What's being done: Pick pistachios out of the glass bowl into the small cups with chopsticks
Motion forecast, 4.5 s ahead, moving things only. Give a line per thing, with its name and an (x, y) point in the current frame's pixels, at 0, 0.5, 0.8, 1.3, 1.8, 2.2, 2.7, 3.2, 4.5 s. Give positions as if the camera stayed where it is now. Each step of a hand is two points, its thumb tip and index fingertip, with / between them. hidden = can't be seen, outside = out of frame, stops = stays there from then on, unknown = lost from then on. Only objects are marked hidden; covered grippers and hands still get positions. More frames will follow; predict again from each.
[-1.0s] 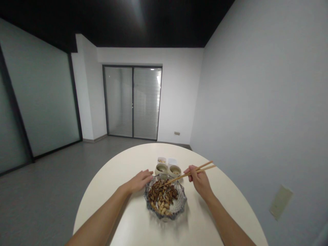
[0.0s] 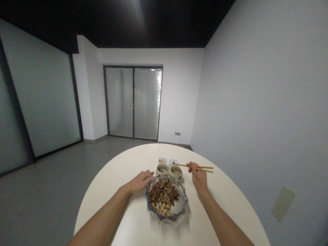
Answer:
pair of wooden chopsticks: (194, 167) (195, 172) (190, 176) (189, 176) (188, 177) (189, 176) (197, 170) (194, 169) (189, 174)
right hand: (191, 161)/(186, 166) (194, 164)/(188, 172) (187, 167)/(183, 176) (186, 167)/(183, 177) (186, 168)/(182, 179) (187, 168)/(183, 178) (195, 164)/(188, 168) (191, 164)/(186, 167) (186, 166)/(181, 176)

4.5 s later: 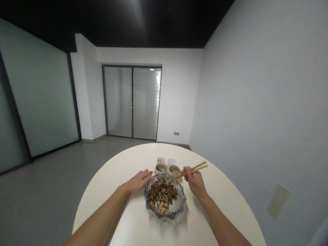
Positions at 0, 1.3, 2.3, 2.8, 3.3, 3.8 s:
pair of wooden chopsticks: (187, 173) (195, 168) (187, 160) (185, 156) (188, 156) (187, 171)
right hand: (184, 165)/(179, 175) (193, 162)/(187, 166) (185, 154)/(181, 162) (183, 149)/(180, 159) (188, 148)/(182, 156) (185, 163)/(179, 174)

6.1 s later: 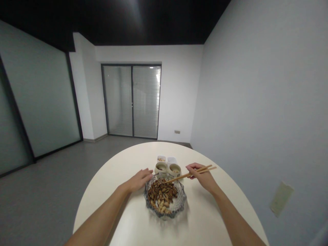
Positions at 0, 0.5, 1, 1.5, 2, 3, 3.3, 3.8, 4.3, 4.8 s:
pair of wooden chopsticks: (190, 174) (196, 169) (193, 169) (197, 168) (187, 176) (188, 175) (189, 175) (195, 167) stops
right hand: (187, 167)/(186, 170) (191, 162)/(190, 163) (187, 164)/(186, 166) (190, 162)/(192, 167) (182, 169)/(186, 174) (185, 167)/(187, 176) (185, 167)/(187, 176) (195, 160)/(191, 166) (194, 160)/(190, 163) (196, 159)/(192, 162)

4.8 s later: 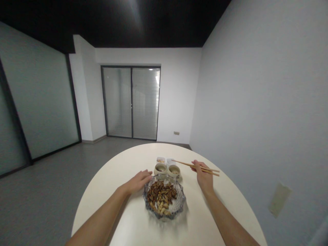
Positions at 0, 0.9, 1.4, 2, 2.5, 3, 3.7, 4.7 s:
pair of wooden chopsticks: (196, 167) (185, 178) (190, 178) (190, 176) (188, 176) (192, 171) (195, 168) (198, 174)
right hand: (195, 160)/(191, 163) (184, 167)/(184, 173) (189, 165)/(187, 171) (189, 165)/(185, 170) (185, 168)/(183, 172) (191, 163)/(187, 165) (194, 161)/(190, 162) (202, 159)/(195, 169)

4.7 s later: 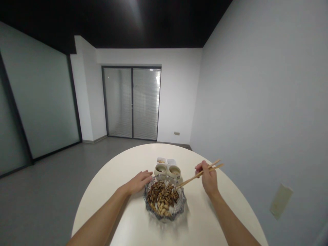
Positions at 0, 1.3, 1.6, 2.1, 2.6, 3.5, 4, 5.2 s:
pair of wooden chopsticks: (198, 175) (196, 174) (194, 174) (198, 170) (195, 169) (196, 175) (190, 178) (194, 179)
right hand: (203, 160)/(195, 169) (198, 161)/(189, 165) (197, 161)/(188, 164) (202, 160)/(195, 158) (195, 162)/(189, 159) (198, 161)/(190, 170) (187, 166)/(183, 175) (190, 168)/(185, 174)

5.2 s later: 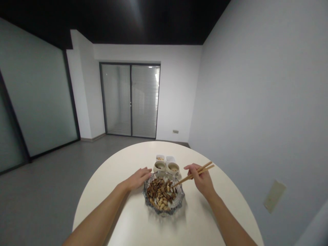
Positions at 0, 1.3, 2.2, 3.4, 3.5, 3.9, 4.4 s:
pair of wooden chopsticks: (192, 175) (189, 163) (187, 176) (186, 178) (185, 178) (189, 175) (190, 174)
right hand: (189, 164)/(183, 170) (188, 157)/(184, 157) (186, 165)/(182, 175) (184, 165)/(182, 179) (185, 165)/(182, 178) (190, 163)/(186, 175) (193, 161)/(187, 175)

